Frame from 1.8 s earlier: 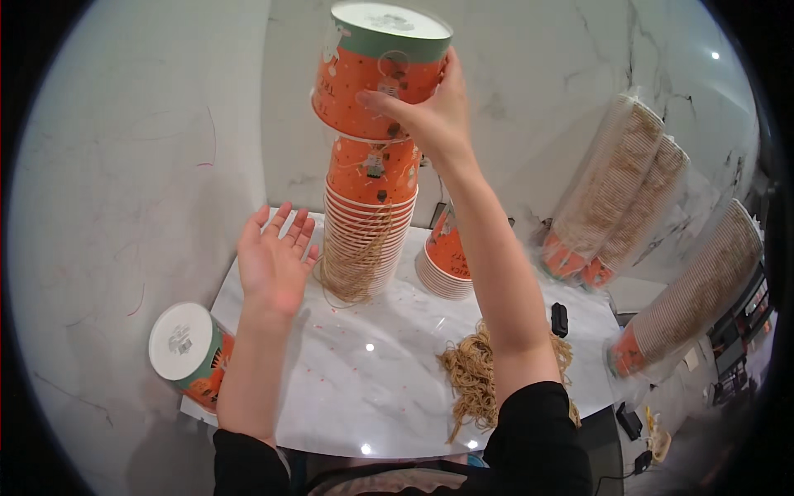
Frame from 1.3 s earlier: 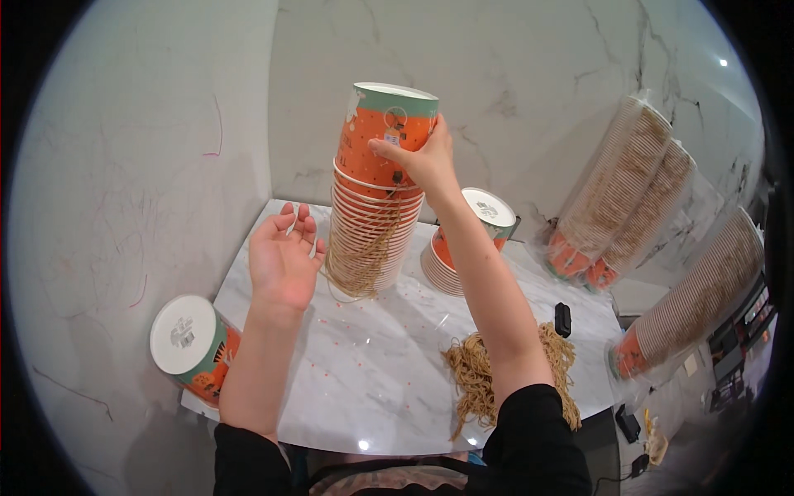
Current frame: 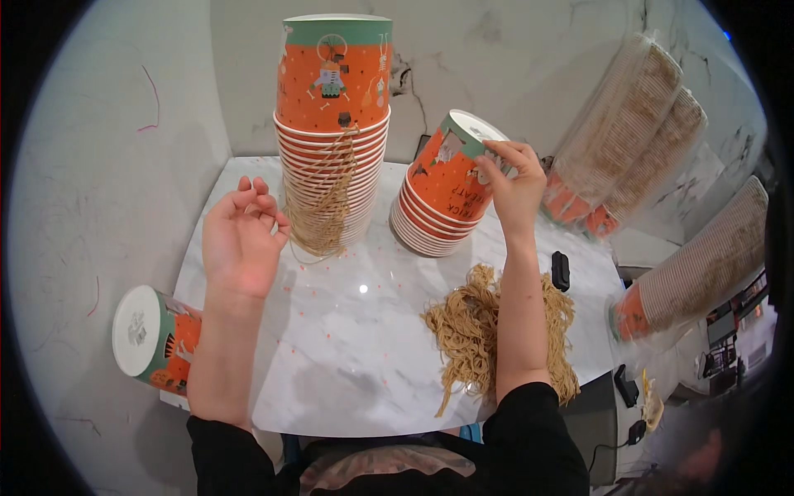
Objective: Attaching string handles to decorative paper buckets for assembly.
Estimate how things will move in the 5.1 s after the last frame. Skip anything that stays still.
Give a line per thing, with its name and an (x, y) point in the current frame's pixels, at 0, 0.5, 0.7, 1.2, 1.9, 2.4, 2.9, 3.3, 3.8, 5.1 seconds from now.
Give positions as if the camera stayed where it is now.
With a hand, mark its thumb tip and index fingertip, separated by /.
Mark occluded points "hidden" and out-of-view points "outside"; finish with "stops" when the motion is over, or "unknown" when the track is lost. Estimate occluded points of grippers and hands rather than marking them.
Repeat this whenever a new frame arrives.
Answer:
orange and green paper bucket: (457, 165) (507, 131) (556, 109) (378, 225) (357, 311) (352, 319) (313, 322) (330, 314) (340, 316) (371, 306)
piece of tan twine: hidden hidden hidden hidden hidden (431, 286) (428, 279) (412, 283) (411, 294) (422, 319)
left hand: (251, 194)/(248, 181) (307, 205)/(321, 181) (354, 228)/(367, 190) (306, 226)/(313, 178) (359, 298)/(370, 267) (371, 280)/(360, 261) (344, 243)/(345, 270) (345, 234)/(352, 267) (356, 257)/(352, 283) (360, 243)/(361, 254)
right hand: (482, 159)/(487, 141) (544, 157)/(566, 138) (585, 186)/(621, 182) (510, 232)/(525, 200) (433, 284)/(436, 284) (343, 199)/(349, 211) (375, 213)/(377, 217) (381, 228)/(377, 228) (380, 255)/(371, 247) (386, 257)/(381, 238)

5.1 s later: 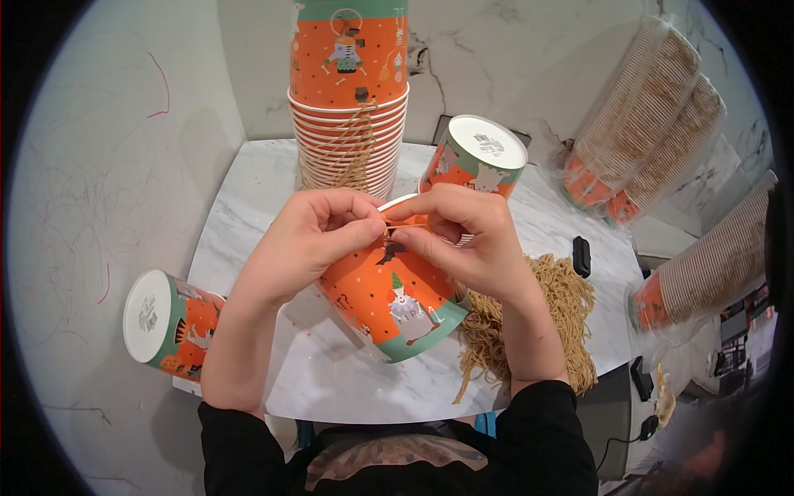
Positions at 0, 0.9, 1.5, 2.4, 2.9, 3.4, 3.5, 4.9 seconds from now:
orange and green paper bucket: (392, 285) (397, 288) (405, 265) (403, 261) (395, 260) (391, 260) (392, 266) (417, 368)
piece of tan twine: (444, 301) (457, 292) (430, 327) (422, 324) (409, 321) (435, 269) (400, 320) (385, 302)
left hand: (380, 221)/(381, 233) (390, 220)/(393, 231) (394, 241)/(403, 196) (388, 216)/(404, 206) (389, 225)/(397, 227) (364, 216)/(363, 210) (363, 219)/(363, 215) (363, 297)/(377, 263)
right hand: (408, 235)/(402, 216) (419, 237)/(413, 222) (432, 214)/(433, 204) (420, 221)/(420, 204) (418, 230)/(417, 215) (426, 208)/(422, 202) (417, 209)/(411, 197) (421, 312)/(410, 306)

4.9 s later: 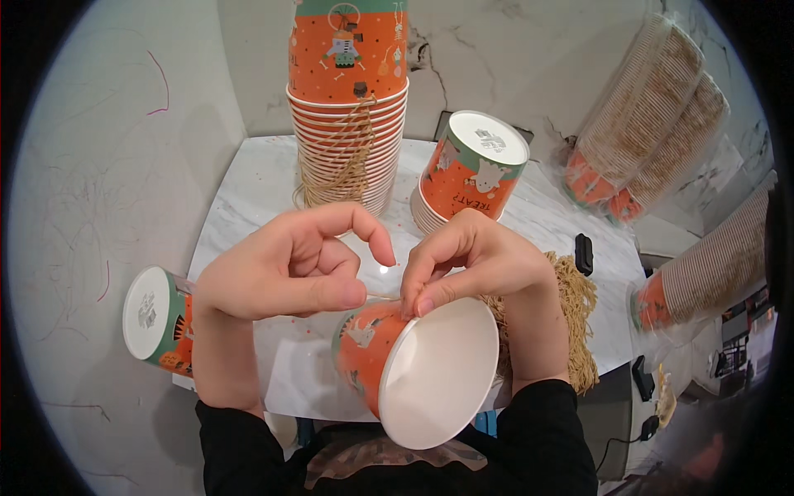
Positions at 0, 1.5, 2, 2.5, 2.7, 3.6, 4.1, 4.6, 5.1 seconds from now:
orange and green paper bucket: (416, 366) (401, 332) (401, 332) (401, 332) (400, 329) (396, 323) (395, 321) (395, 312) (399, 300)
piece of tan twine: (382, 299) (301, 316) (289, 313) (290, 313) (289, 315) (293, 316) (295, 317) (298, 317) (304, 317)
left hand: (360, 294)/(375, 259) (359, 247)/(352, 239) (373, 248)/(368, 240) (374, 245)/(369, 239) (370, 252)/(374, 246) (370, 232)/(366, 239) (373, 233)/(372, 231) (377, 227)/(377, 224) (390, 215)/(388, 208)
right hand: (419, 310)/(408, 304) (390, 242)/(393, 237) (385, 251)/(386, 244) (386, 250)/(390, 241) (394, 247)/(390, 234) (377, 253)/(389, 246) (389, 247)/(390, 237) (390, 234)/(395, 229) (400, 215)/(404, 211)

